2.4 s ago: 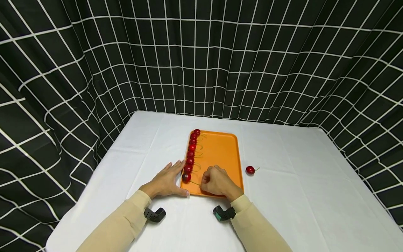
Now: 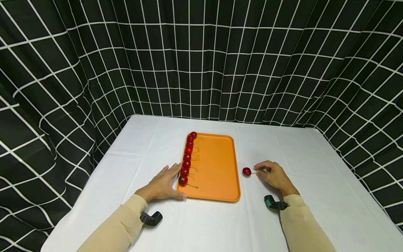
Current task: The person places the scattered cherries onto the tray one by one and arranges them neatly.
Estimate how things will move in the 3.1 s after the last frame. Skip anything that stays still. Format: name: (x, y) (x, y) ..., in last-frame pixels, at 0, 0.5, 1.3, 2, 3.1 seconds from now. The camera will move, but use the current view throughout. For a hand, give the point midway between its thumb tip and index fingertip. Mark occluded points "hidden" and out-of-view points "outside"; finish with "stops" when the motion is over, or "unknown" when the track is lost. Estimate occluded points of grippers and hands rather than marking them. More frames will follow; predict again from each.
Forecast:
red cherry with stem: (247, 172) (247, 169) (224, 164) (185, 182) (183, 190)
right hand: (260, 171) (262, 173) (242, 168) (204, 184) (198, 191)

